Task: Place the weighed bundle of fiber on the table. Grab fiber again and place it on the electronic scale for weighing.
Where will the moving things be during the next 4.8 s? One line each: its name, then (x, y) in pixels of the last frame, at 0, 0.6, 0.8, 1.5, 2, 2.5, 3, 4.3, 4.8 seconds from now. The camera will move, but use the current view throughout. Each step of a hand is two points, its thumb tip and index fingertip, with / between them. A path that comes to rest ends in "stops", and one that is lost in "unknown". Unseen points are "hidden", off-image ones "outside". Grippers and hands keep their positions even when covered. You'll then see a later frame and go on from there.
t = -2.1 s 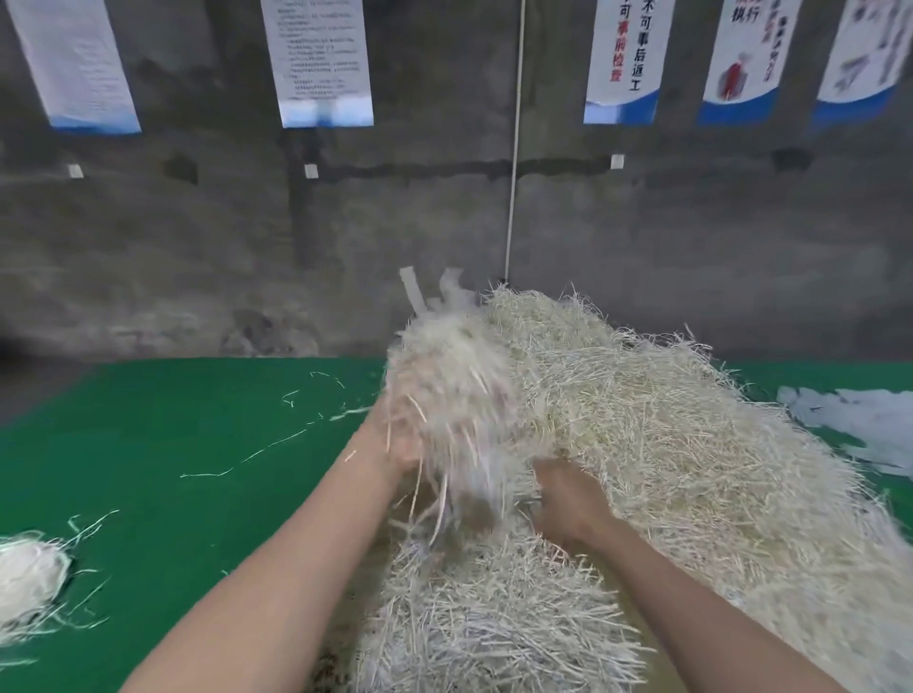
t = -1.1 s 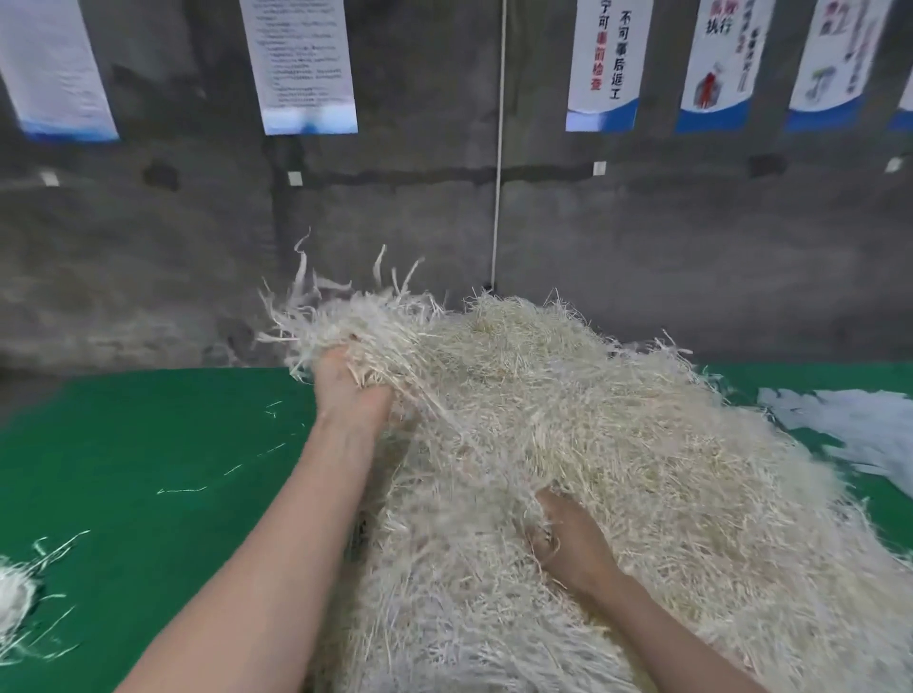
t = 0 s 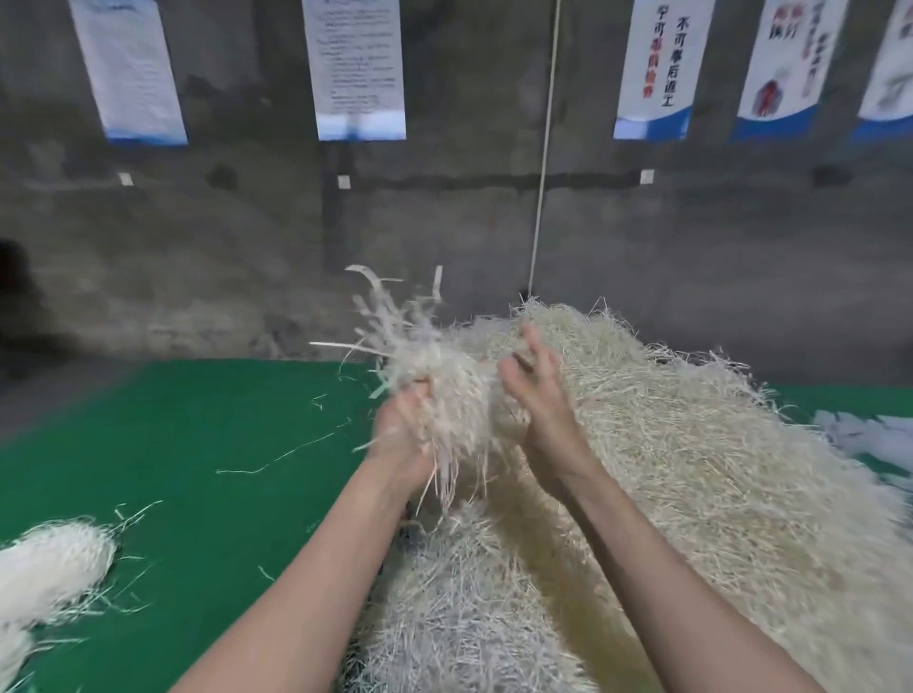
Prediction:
pale fiber bundle: (439, 389) (470, 382) (428, 392) outside outside outside outside outside outside
left hand: (451, 397)/(461, 393) (386, 443)/(355, 384) (342, 465)/(378, 518) outside outside outside outside outside (222, 676)/(340, 684)
right hand: (477, 364)/(501, 316) (507, 311)/(545, 334) (441, 345)/(501, 355) outside outside outside outside outside outside/(354, 636)

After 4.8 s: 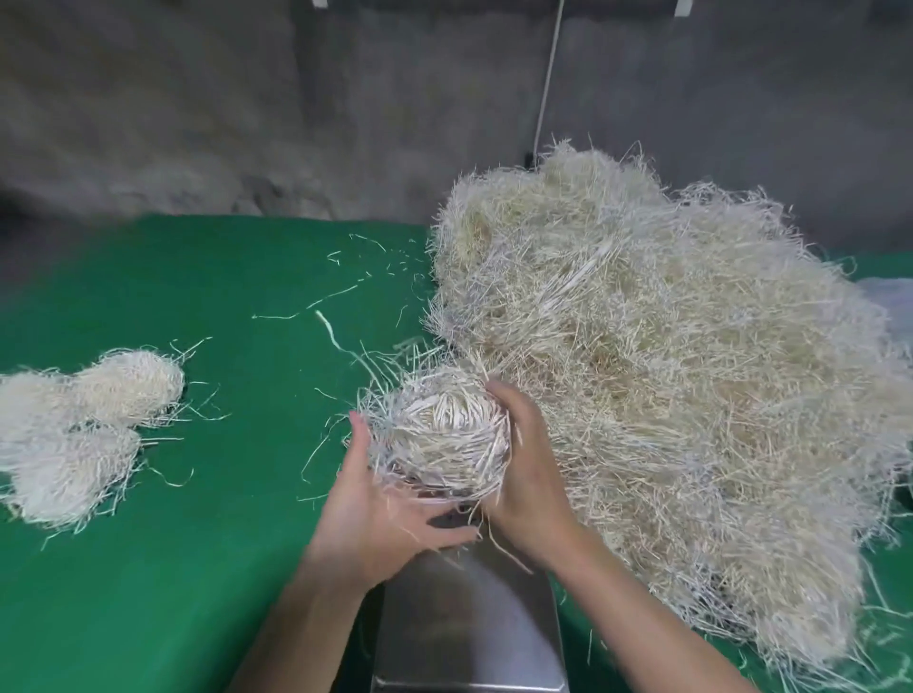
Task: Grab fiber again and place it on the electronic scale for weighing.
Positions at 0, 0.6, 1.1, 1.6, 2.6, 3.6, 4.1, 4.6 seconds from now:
pale fiber bundle: (442, 432) (471, 362) (465, 316) (455, 298) (462, 291) (457, 275) (417, 290) (385, 302)
left hand: (369, 410)/(445, 430) (455, 376)/(427, 351) (457, 324)/(450, 329) (447, 304)/(445, 313) (457, 297)/(464, 304) (445, 280)/(453, 282) unknown
right hand: (479, 479)/(474, 381) (514, 346)/(518, 349) (483, 352)/(500, 288) (478, 321)/(507, 274) (442, 345)/(441, 343) (450, 336)/(446, 319) (559, 208)/(571, 243) (570, 202)/(596, 145)

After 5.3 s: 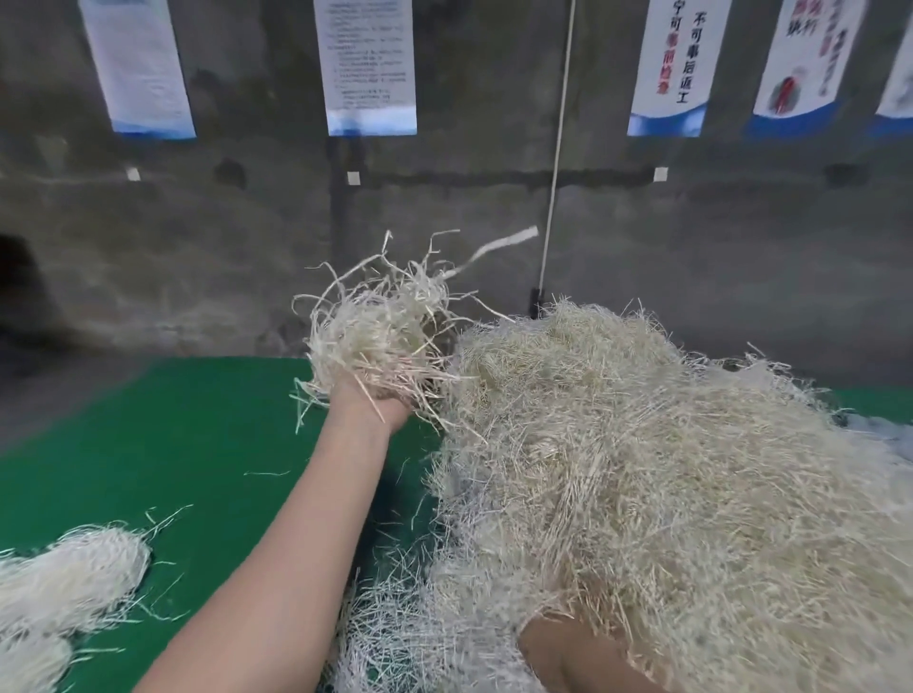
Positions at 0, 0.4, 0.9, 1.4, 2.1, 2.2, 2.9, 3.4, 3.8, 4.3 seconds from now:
pale fiber bundle: (378, 329) (398, 412) (461, 407) (470, 415) (481, 473) (518, 499) (470, 542) (498, 488) (508, 541) (468, 546)
left hand: (368, 359)/(392, 349) (389, 433)/(405, 425) (482, 439)/(497, 456) (492, 406)/(440, 415) (486, 450)/(476, 456) (500, 460)/(520, 472) (455, 461)/(477, 467) (440, 465)/(482, 477) (481, 500)/(503, 527) (441, 506)/(488, 519)
right hand: (538, 642)/(528, 637) (541, 373)/(540, 374) (433, 407)/(456, 352) (465, 413)/(477, 393) (475, 445)/(468, 457) (534, 421)/(524, 422) (465, 500)/(461, 443) (539, 437)/(527, 436) (531, 466)/(524, 496) (488, 522)/(481, 549)

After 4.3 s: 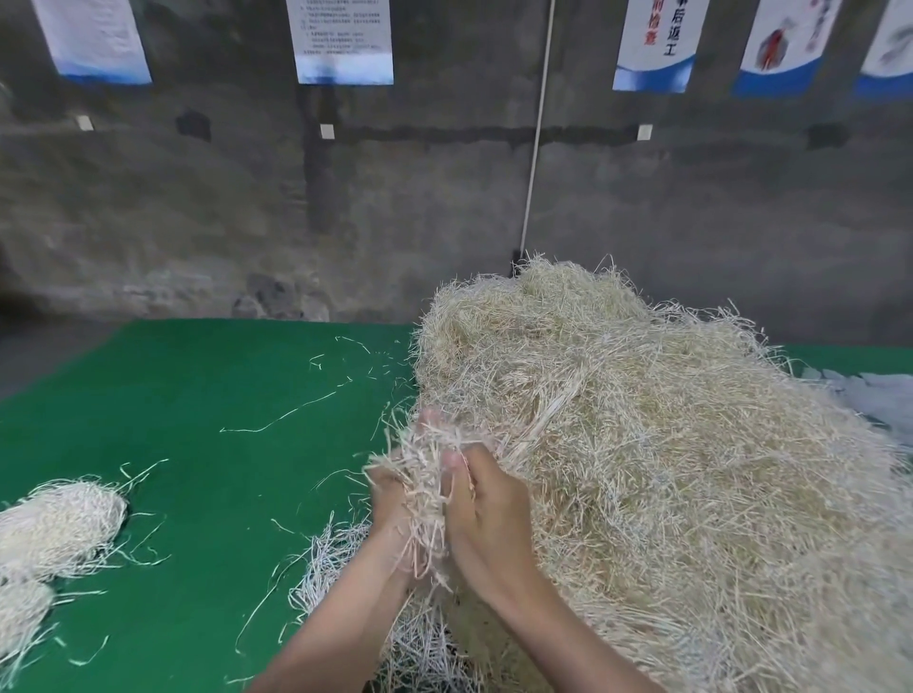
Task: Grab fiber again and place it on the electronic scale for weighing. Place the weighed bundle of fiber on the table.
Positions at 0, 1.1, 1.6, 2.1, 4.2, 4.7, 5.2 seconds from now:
pale fiber bundle: (427, 479) (418, 532) (359, 537) (397, 513) hidden outside hidden
left hand: (404, 446)/(448, 455) (433, 434)/(414, 437) (405, 494)/(465, 531) (413, 462)/(430, 463) unknown
right hand: (444, 454)/(436, 478) (468, 455)/(487, 415) (432, 501)/(420, 513) (476, 410)/(457, 428) unknown

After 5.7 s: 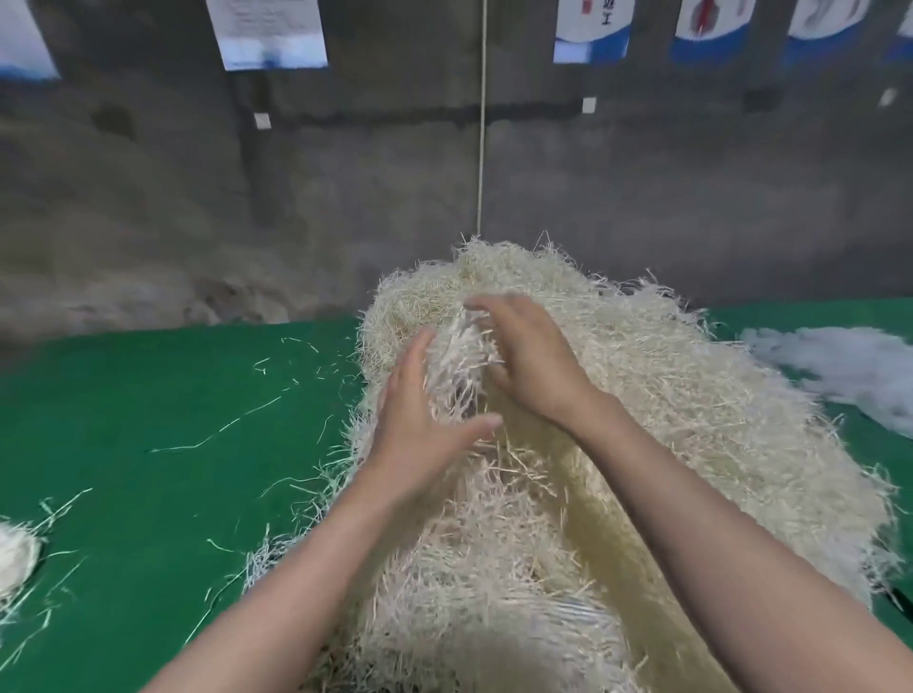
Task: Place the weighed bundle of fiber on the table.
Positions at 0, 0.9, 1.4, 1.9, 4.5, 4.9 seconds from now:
pale fiber bundle: (459, 364) (403, 350) (360, 302) (313, 290) hidden (296, 306)
left hand: (507, 416)/(434, 317) (467, 327)/(442, 354) (395, 309)/(388, 306) (365, 297)/(349, 298) unknown
right hand: (490, 365)/(467, 305) (422, 376)/(406, 374) (514, 389)/(501, 327) (497, 451)/(483, 442) (493, 432)/(510, 355) (463, 447)/(459, 450)

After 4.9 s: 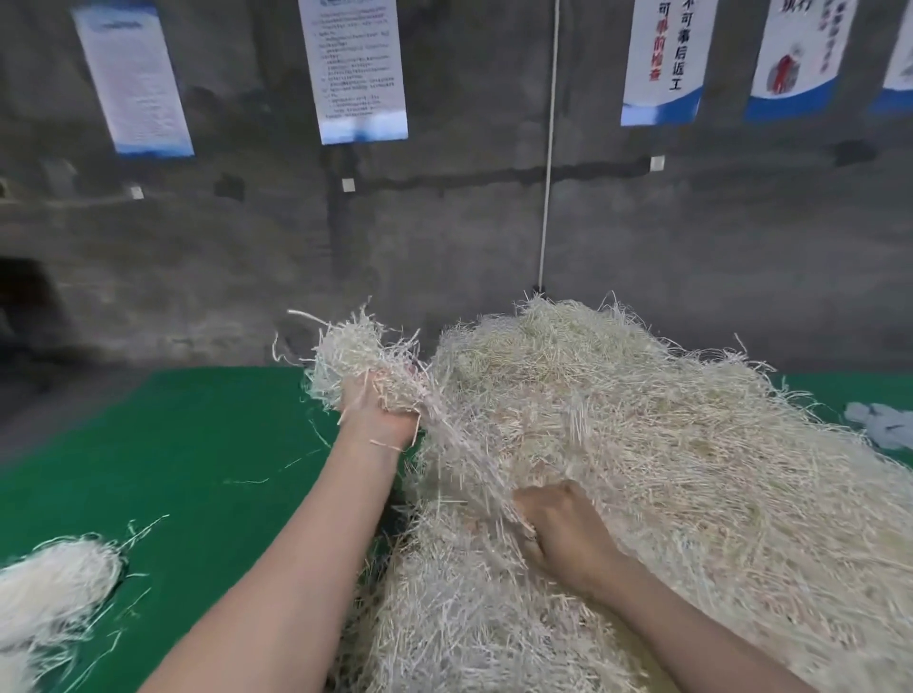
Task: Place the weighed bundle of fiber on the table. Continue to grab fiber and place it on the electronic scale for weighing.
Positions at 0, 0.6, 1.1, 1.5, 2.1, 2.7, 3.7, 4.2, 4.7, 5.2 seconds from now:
pale fiber bundle: (365, 366) (393, 338) (422, 389) (439, 372) (377, 571) (212, 690) outside outside outside outside
left hand: (414, 382)/(372, 398) (400, 335)/(413, 332) (389, 405)/(402, 409) (413, 408)/(430, 395) (373, 556)/(370, 437) (181, 679)/outside outside outside outside outside
right hand: (518, 520)/(515, 524) (426, 502)/(448, 426) (535, 477)/(534, 488) (533, 393)/(533, 336) (350, 461)/(472, 429) (290, 576)/(288, 593) outside outside outside outside

